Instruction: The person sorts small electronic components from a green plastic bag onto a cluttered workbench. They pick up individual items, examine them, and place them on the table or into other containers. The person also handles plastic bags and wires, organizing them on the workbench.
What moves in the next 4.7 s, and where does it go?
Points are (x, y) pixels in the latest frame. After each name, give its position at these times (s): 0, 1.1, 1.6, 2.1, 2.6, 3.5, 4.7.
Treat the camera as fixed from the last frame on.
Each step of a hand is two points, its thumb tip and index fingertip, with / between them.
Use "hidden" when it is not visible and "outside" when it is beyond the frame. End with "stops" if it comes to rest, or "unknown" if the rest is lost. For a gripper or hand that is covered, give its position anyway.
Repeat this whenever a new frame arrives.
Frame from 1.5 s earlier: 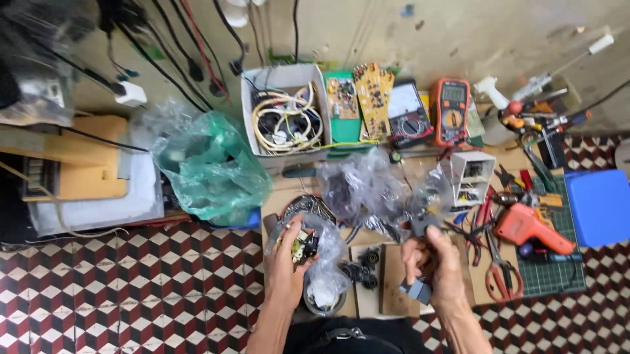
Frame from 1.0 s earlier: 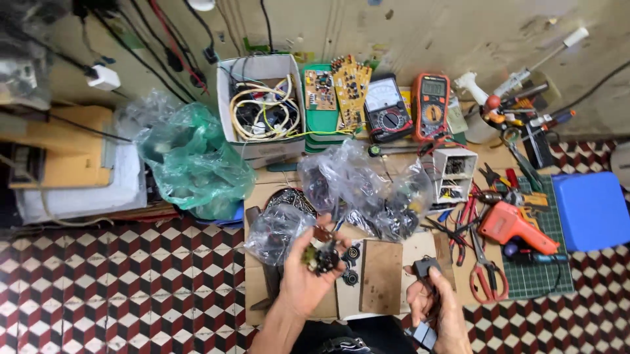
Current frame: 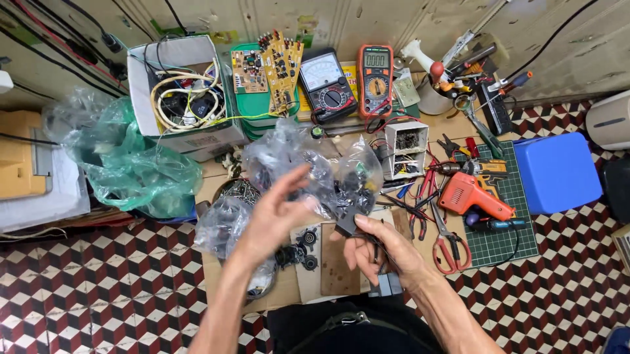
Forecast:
pair of black and gray box capacitors with wire leads: (368, 252) (419, 254) (420, 258) (421, 260) (402, 259) (373, 232) (403, 228)
left hand: (315, 203)/(306, 165) (408, 240)/(391, 231) (422, 249)/(389, 224) (421, 250)/(389, 228) (401, 259)/(377, 231) (385, 252)/(367, 214) (428, 265)/(400, 232)
right hand: (364, 216)/(336, 239) (429, 221)/(415, 222) (427, 223)/(414, 228) (426, 222)/(414, 234) (398, 224)/(390, 237) (410, 175)/(380, 183) (432, 225)/(425, 222)

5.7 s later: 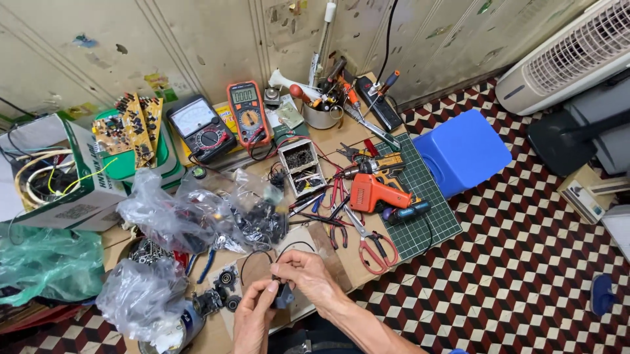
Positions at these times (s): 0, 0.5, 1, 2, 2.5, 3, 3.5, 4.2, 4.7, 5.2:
pair of black and gray box capacitors with wire leads: (282, 292) (288, 296) (289, 298) (301, 244) (289, 226) (262, 246) (269, 260) stops
green-handled utility knife: (379, 133) (379, 133) (379, 133) (381, 145) (401, 150) (351, 286) (304, 267) stops
left hand: (271, 285)/(275, 283) (293, 296)/(294, 298) (286, 289)/(293, 286) (298, 244)/(295, 233) (299, 221)/(291, 215) (271, 239)/(277, 230) (281, 259)/(267, 239) stops
right hand: (275, 267)/(276, 272) (292, 280)/(294, 282) (338, 270)/(332, 266) (380, 148)/(381, 144) (399, 143)/(397, 139) (348, 261)/(328, 269) (291, 269)/(291, 235) stops

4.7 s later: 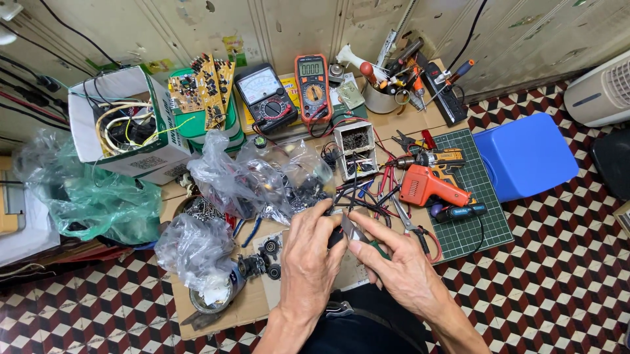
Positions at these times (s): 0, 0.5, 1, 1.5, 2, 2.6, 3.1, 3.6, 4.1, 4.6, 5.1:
pair of black and gray box capacitors with wire leads: (336, 236) (337, 235) (339, 238) (341, 238) (334, 235) (335, 236) (339, 241) (331, 233) (336, 233) (290, 226) (297, 252)
green-handled utility knife: (372, 246) (372, 246) (374, 247) (376, 247) (379, 256) (377, 245) (380, 243) (381, 245) (385, 269) (355, 241) (323, 263)
left hand: (343, 240)/(336, 218) (344, 240)/(337, 216) (349, 241)/(338, 219) (353, 242)/(339, 220) (352, 233)/(339, 216) (325, 218)/(340, 210) (335, 222)/(343, 215) (343, 225)/(347, 216) (356, 230)/(356, 223) (298, 210)/(302, 211) (316, 258)/(313, 252)
right hand: (353, 248)/(349, 216) (353, 247)/(351, 213) (354, 245)/(355, 214) (356, 244)/(356, 214) (366, 243)/(363, 206) (358, 244)/(353, 212) (357, 244)/(359, 213) (359, 244)/(362, 209) (366, 229)/(360, 220) (339, 233)/(344, 225) (336, 256)/(336, 253)

